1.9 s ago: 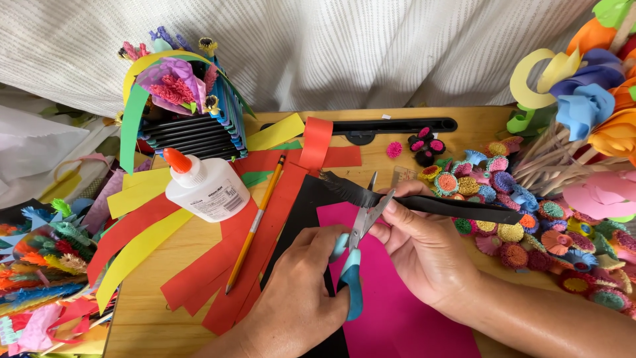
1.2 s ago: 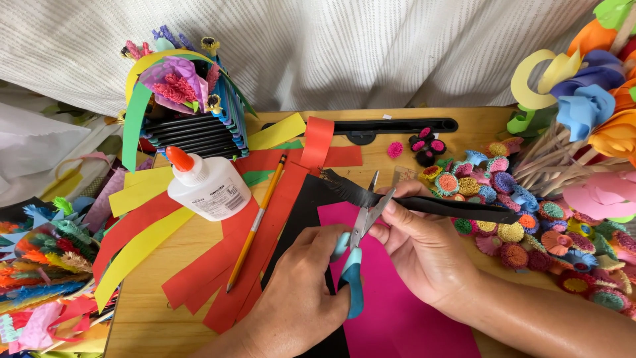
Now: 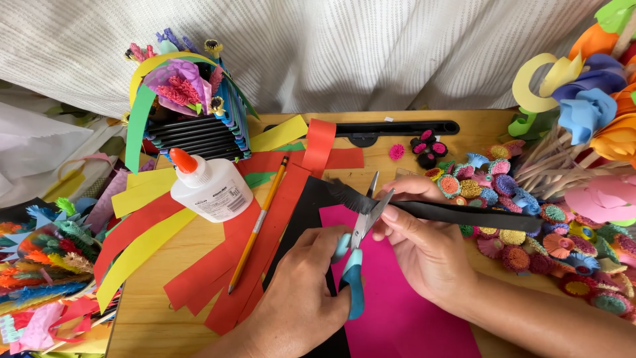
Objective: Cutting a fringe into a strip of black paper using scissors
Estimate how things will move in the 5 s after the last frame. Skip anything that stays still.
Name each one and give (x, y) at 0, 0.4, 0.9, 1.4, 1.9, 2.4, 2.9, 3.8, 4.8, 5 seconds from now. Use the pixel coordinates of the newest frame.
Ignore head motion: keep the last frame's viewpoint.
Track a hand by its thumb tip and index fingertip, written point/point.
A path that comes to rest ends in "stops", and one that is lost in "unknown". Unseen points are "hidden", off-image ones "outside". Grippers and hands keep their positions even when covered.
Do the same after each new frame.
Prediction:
black paper strip: (429, 211) (438, 220) (432, 211) stops
left hand: (342, 290)/(356, 239) (343, 289)/(355, 243) (338, 289)/(352, 247) (336, 290)/(352, 246) (331, 288)/(350, 247) (328, 286)/(350, 246) (336, 292)/(352, 245) (331, 286)/(350, 249) (333, 293)/(354, 253) (333, 291)/(352, 257)

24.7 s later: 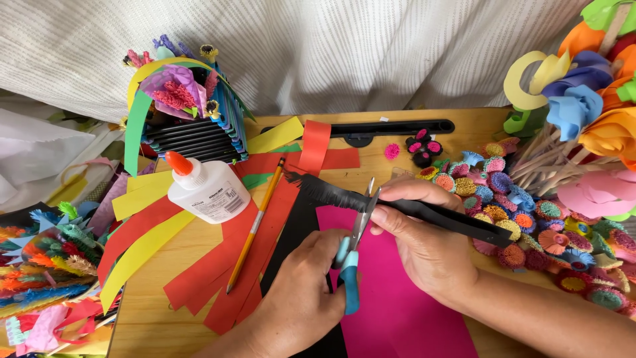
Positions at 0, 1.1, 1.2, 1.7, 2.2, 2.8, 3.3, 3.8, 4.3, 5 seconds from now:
blue-handled scissors: (353, 245) (326, 245) (329, 249) (333, 263) (335, 264) (338, 261) (338, 249) (337, 243) (343, 248) (347, 246)
black paper strip: (400, 206) (426, 172) (426, 171) (419, 169) (418, 175) (419, 176) (425, 172) (429, 170) (428, 174) (426, 176)
left hand: (336, 290)/(356, 252) (295, 279)/(301, 230) (296, 281)/(298, 243) (302, 291)/(309, 258) (303, 290)/(315, 250) (308, 287)/(321, 243) (314, 282)/(324, 228) (321, 288)/(320, 230) (343, 292)/(337, 253) (338, 285)/(350, 236)
right hand: (377, 215)/(384, 197) (405, 173)/(409, 150) (404, 175)/(407, 154) (405, 173)/(402, 157) (404, 179)/(402, 170) (405, 177)/(403, 169) (408, 173)/(408, 162) (411, 169)/(413, 159) (406, 177)/(411, 160) (405, 176)/(407, 162)

